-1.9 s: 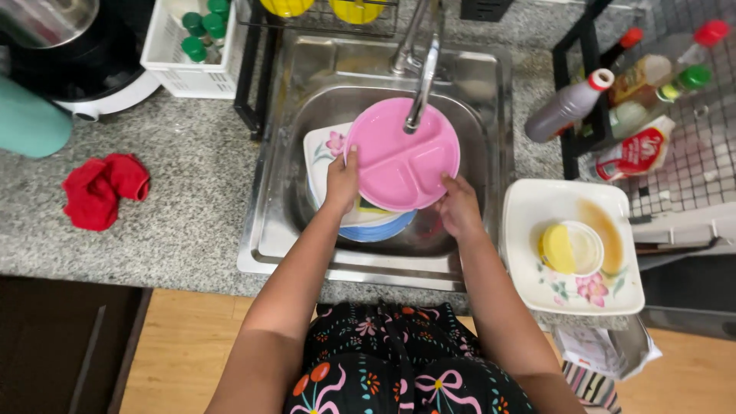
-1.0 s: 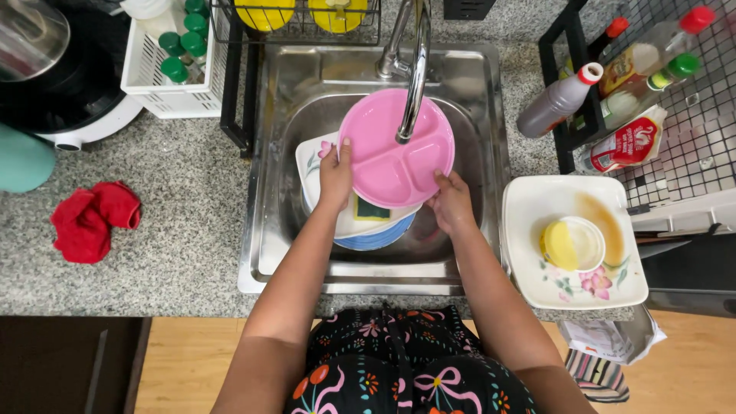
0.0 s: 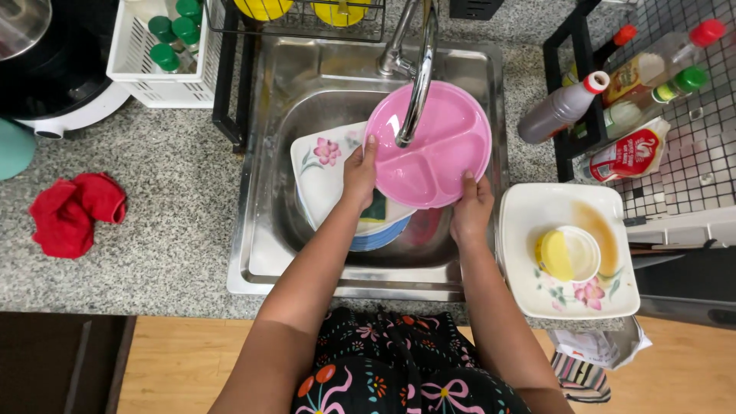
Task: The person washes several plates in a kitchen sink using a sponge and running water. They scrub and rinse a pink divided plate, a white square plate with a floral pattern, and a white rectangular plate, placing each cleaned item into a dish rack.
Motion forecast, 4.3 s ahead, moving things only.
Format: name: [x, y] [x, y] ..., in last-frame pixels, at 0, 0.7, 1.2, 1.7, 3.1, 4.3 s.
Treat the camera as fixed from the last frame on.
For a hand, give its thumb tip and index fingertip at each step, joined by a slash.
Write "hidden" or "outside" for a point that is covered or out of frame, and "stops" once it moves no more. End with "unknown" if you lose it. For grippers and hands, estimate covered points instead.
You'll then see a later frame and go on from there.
pink divided plate: [428, 145] [361, 150] [356, 165] [359, 157] [380, 152] [396, 162]
left hand: [371, 139]/[384, 145] [329, 170]/[339, 172] [304, 176]/[309, 168] [316, 176]/[316, 163] [335, 174]/[324, 155] [349, 182]/[342, 166]
right hand: [470, 173]/[463, 165] [403, 181]/[395, 179] [408, 179]/[403, 171] [397, 180]/[394, 173] [425, 181]/[425, 164] [439, 180]/[440, 171]

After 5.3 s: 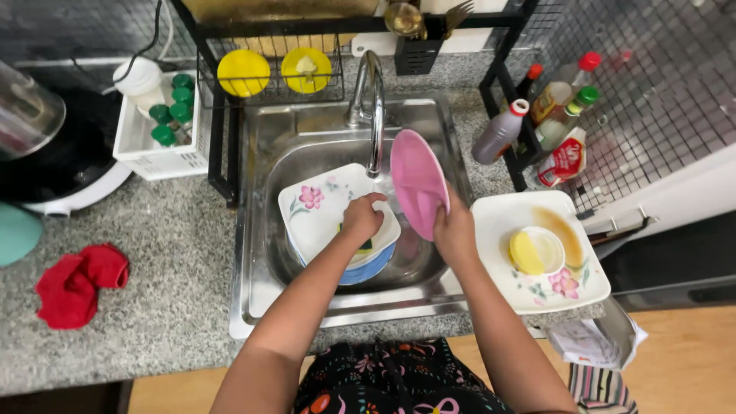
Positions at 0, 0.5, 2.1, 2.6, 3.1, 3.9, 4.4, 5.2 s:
pink divided plate: [419, 184] [422, 210] [686, 117] outside outside outside hidden hidden
left hand: [378, 213]/[384, 200] [382, 228]/[400, 204] [614, 82]/outside unknown
right hand: [443, 207]/[442, 178] [441, 244]/[453, 216] outside unknown

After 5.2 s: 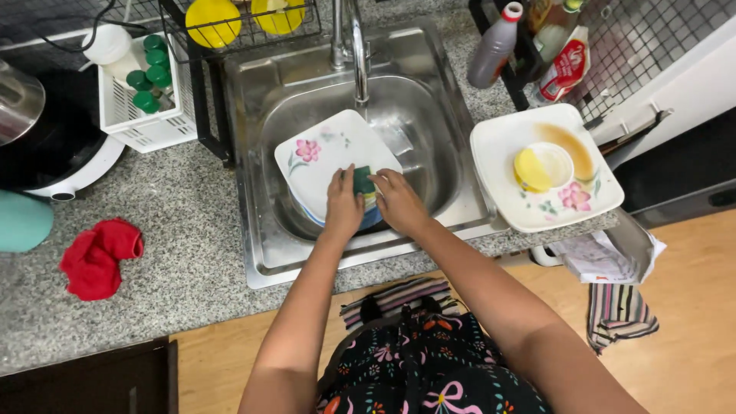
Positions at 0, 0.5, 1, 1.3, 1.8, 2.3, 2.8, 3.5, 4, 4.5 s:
white square floral plate: [336, 163] [336, 163] [345, 170] [348, 175] [334, 176] [360, 172] [352, 168] [341, 158] [371, 161] [410, 151]
green and yellow sponge: [363, 181] [356, 182] [363, 184] [366, 189] [359, 184] [345, 134] [349, 113] [308, 173] [415, 118] [426, 104]
left hand: [358, 197]/[351, 167] [350, 195]/[346, 166] [317, 198]/[285, 183] [317, 200]/[301, 198] [300, 194]/[290, 186] [303, 191]/[302, 183] [292, 173]/[294, 166] [283, 169]/[286, 164] [312, 173]/[316, 168] [379, 148]/[380, 150]
right hand: [380, 198]/[370, 177] [361, 197]/[355, 174] [366, 191]/[370, 178] [370, 199]/[371, 183] [352, 193]/[359, 167] [326, 144]/[334, 140] [340, 120]/[350, 90] [315, 177]/[313, 144] [408, 124]/[417, 109] [425, 120]/[433, 90]

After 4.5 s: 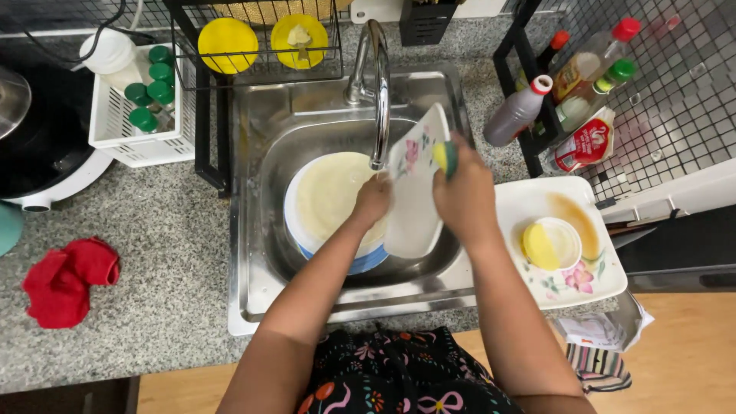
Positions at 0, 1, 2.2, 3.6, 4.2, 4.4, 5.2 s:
white square floral plate: [414, 184] [365, 210] [356, 184] [375, 161] [371, 197] [359, 206] [381, 212]
green and yellow sponge: [445, 159] hidden [326, 192] [381, 170] [378, 173] [401, 162] [453, 186]
left hand: [383, 180]/[383, 181] [324, 170]/[351, 167] [297, 176]/[323, 168] [354, 133]/[386, 145] [329, 174]/[344, 170] [315, 187]/[329, 183] [328, 189]/[349, 195]
right hand: [441, 172]/[452, 142] [371, 151]/[377, 130] [321, 205]/[322, 177] [371, 195]/[388, 180] [367, 179]/[381, 150] [391, 164]/[406, 153] [445, 190]/[458, 164]

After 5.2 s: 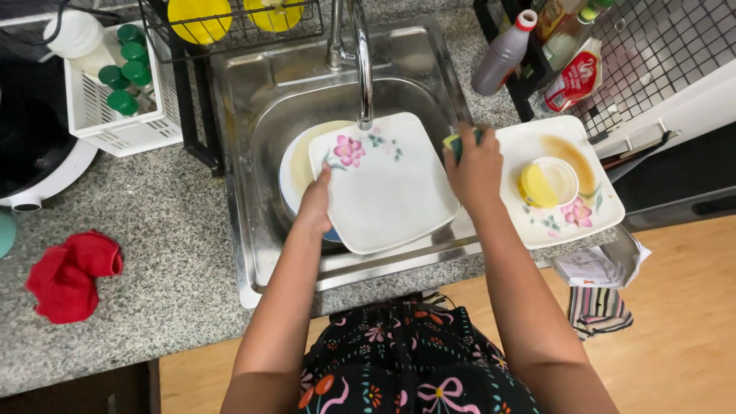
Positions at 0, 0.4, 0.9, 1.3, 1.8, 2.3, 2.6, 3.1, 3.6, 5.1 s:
white square floral plate: [383, 183] [370, 175] [390, 178] [386, 168] [362, 165] [395, 162] [396, 165] [396, 162] [386, 160] [423, 220]
green and yellow sponge: [459, 144] [412, 172] [500, 133] [498, 146] stops
yellow dish soap tub: [549, 183] [549, 183] [549, 183] [549, 183] [549, 183] [556, 165] [558, 155] [506, 91] [500, 96] [505, 106]
stained white floral plate: [552, 182] [552, 182] [552, 182] [552, 182] [552, 182] [552, 182] [552, 182] [552, 182] [552, 182] [533, 180]
left hand: [327, 164]/[349, 168] [306, 165]/[338, 163] [324, 161]/[355, 159] [324, 152]/[356, 148] [307, 159]/[333, 150] [336, 153]/[358, 147] [335, 156]/[356, 151] [332, 151]/[359, 143] [322, 155]/[347, 142] [355, 236]/[379, 209]
right hand: [447, 152]/[459, 124] [403, 185]/[403, 158] [479, 147]/[496, 118] [419, 156]/[426, 124] [420, 145]/[418, 118] [519, 166]/[567, 134] [519, 163]/[556, 127] [477, 111]/[505, 64] [468, 111]/[514, 74] [549, 230]/[561, 208]

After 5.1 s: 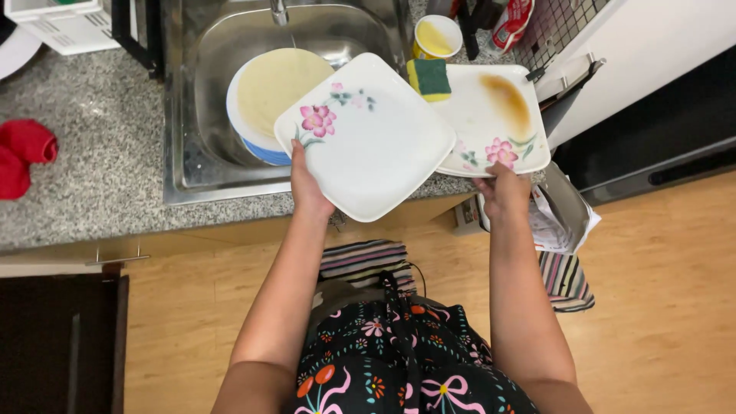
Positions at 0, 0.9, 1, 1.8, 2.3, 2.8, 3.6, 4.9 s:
white square floral plate: [365, 136] [329, 118] [308, 113] [207, 109] [240, 102] [262, 86] [348, 89] [332, 65]
stained white floral plate: [482, 120] [434, 125] [418, 118] [328, 81] [319, 84] [322, 89] [289, 51] hidden
left hand: [295, 140]/[323, 121] [249, 99]/[287, 89] [227, 95]/[266, 88] [126, 120]/[156, 100] [169, 116]/[195, 102] [189, 91]/[219, 82] [281, 75]/[310, 71] [272, 71]/[295, 69]
right hand: [492, 168]/[506, 150] [449, 174]/[456, 154] [435, 165]/[441, 146] [363, 109]/[361, 95] [349, 114]/[350, 100] [347, 119]/[350, 122] [348, 78]/[356, 46] [337, 64]/[334, 38]

